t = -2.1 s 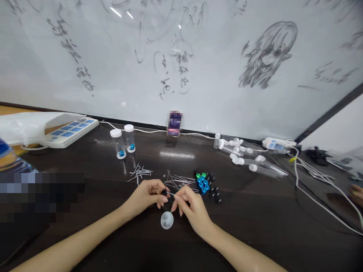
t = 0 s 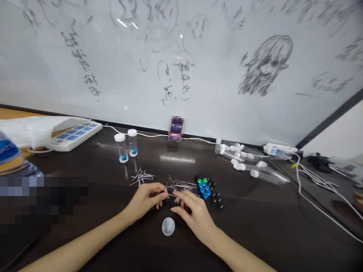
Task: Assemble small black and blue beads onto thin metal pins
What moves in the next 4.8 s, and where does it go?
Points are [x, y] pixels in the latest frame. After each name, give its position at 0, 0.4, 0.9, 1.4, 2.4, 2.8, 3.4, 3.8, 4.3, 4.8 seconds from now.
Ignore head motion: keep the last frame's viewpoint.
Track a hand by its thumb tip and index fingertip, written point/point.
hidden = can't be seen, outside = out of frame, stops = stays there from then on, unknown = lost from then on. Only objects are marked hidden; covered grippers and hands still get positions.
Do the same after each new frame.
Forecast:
right hand: [174, 208]/[172, 195] [181, 204]/[172, 196] [182, 201]/[174, 200] [181, 199]/[175, 198] [180, 205]/[175, 203] [181, 201]/[175, 204] [176, 204]/[173, 196] [179, 203]/[173, 196] stops

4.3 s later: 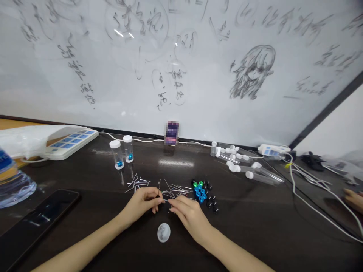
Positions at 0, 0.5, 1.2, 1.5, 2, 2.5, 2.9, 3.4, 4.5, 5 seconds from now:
left hand: [164, 199]/[164, 201] [164, 201]/[164, 201] [164, 202]/[164, 204] [165, 202]/[164, 204] [165, 205]/[164, 207] [165, 205]/[165, 207] [165, 202]/[165, 205] [165, 202]/[164, 205] [166, 206]/[166, 204] [166, 206]/[166, 206]
right hand: [173, 208]/[166, 202] [174, 206]/[166, 203] [174, 207]/[169, 205] [174, 209]/[170, 207] [175, 205]/[170, 210] [174, 204]/[171, 213] [172, 207]/[168, 205] [174, 208]/[166, 205] [175, 209]/[170, 207] [175, 205]/[171, 211]

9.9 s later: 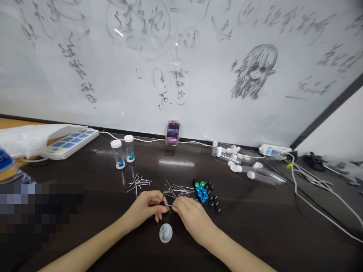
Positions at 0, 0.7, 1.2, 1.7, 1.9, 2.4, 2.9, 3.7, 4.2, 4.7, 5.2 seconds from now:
black bead with thin metal pin: [162, 203] [163, 206] [157, 190] [161, 194] [161, 194] [159, 192] [157, 190] [167, 188] [165, 192] [167, 199] [167, 201]
black bead: [208, 183] [208, 183] [208, 183] [208, 183] [208, 182] [209, 181] hidden hidden [172, 196] [175, 199] [175, 204]
left hand: [168, 209]/[168, 207] [169, 215]/[168, 208] [160, 191]/[164, 188] [164, 196]/[163, 195] [163, 196]/[162, 195] [160, 192]/[159, 193] [158, 190]/[157, 189] [168, 189]/[168, 185] [167, 194]/[166, 190] [169, 203]/[168, 197] [171, 207]/[169, 200]
right hand: [175, 208]/[174, 212] [181, 209]/[174, 216] [176, 205]/[174, 210] [179, 200]/[174, 200] [191, 186]/[187, 184] [212, 175]/[213, 182] [168, 222]/[169, 222] [175, 202]/[172, 204] [175, 209]/[168, 201] [178, 203]/[175, 198] [175, 210]/[177, 205]

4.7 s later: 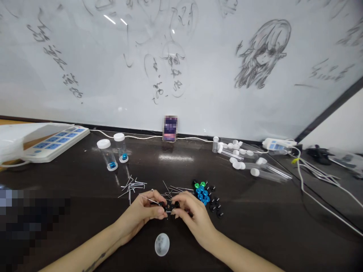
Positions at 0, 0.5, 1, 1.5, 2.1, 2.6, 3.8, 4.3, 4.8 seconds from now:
black bead with thin metal pin: [163, 206] [163, 208] [163, 208] [163, 211] [163, 211] [163, 212] [163, 212] [163, 213] [164, 215]
black bead: [172, 206] [171, 212] [171, 213] stops
left hand: [165, 211]/[164, 203] [167, 215]/[165, 207] [168, 217]/[163, 207] [168, 221]/[163, 211] [167, 221]/[163, 210] [167, 222]/[163, 210] [168, 222]/[165, 210] [168, 223]/[165, 212] [169, 225]/[166, 213]
right hand: [175, 209]/[172, 204] [171, 218]/[174, 212] [172, 218]/[174, 214] [173, 219]/[173, 215] [172, 219]/[174, 218] [172, 219]/[173, 215] [172, 217]/[175, 217] [174, 215]/[174, 208] [175, 210]/[170, 207]

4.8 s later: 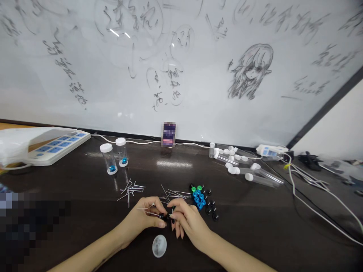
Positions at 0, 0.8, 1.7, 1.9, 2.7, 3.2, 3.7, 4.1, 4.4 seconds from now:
left hand: [166, 226]/[164, 215] [165, 217]/[162, 207] [166, 220]/[162, 210] [165, 221]/[162, 212] [168, 223]/[163, 215] [166, 219]/[162, 212] [166, 219]/[162, 210] [166, 221]/[163, 212] [167, 222]/[163, 212]
right hand: [172, 212]/[168, 209] [168, 215]/[173, 209] [170, 213]/[173, 210] [171, 212]/[171, 209] [172, 208]/[167, 210] [168, 221]/[165, 209] [170, 218]/[168, 208] [170, 215]/[172, 218] [172, 210]/[171, 224]

